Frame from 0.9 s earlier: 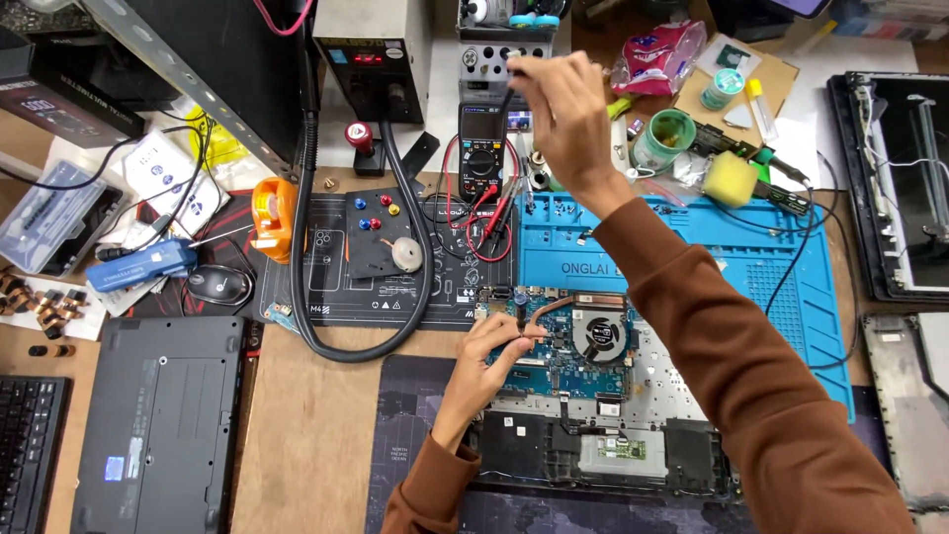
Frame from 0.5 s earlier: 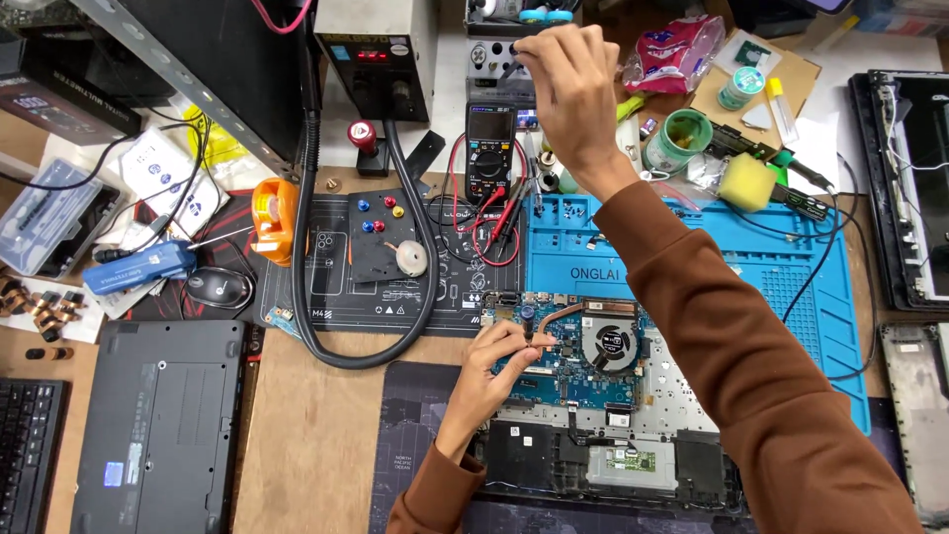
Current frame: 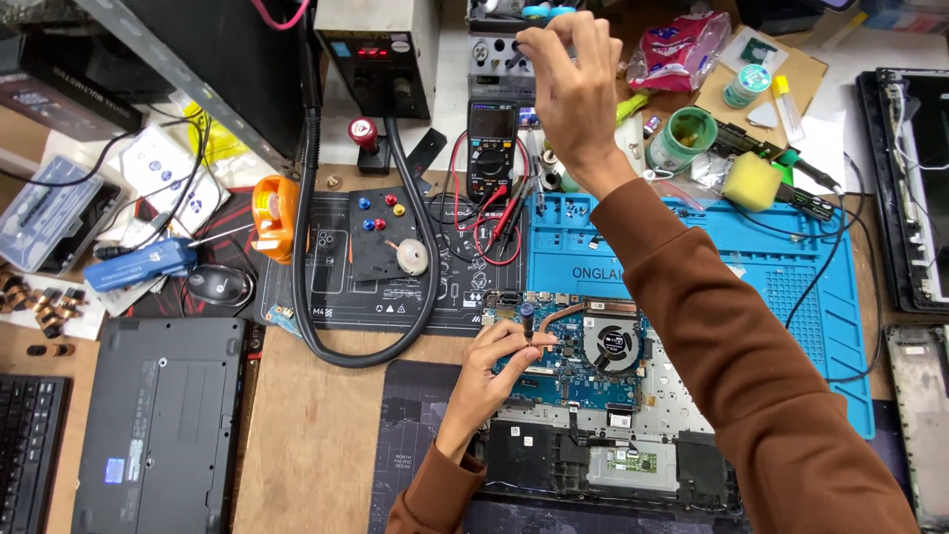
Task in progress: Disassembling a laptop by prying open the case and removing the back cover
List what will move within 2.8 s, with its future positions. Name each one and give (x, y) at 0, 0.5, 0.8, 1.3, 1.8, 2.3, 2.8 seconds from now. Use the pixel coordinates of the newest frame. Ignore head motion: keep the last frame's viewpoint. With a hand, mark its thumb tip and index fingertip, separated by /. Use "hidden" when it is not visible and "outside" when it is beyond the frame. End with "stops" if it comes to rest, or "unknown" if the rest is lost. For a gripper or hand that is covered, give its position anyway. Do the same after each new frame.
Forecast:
left hand: (538, 349)/(554, 340) (535, 348)/(553, 339) (534, 348)/(552, 339) (549, 358)/(556, 363) (547, 380)/(557, 369) (562, 370)/(535, 361) (546, 386)/(539, 370)
right hand: (527, 38)/(527, 38) (508, 59)/(520, 67) (522, 72)/(517, 19) (536, 335)/(535, 294) (542, 365)/(563, 365) (522, 406)/(539, 387) (519, 414)/(544, 393)

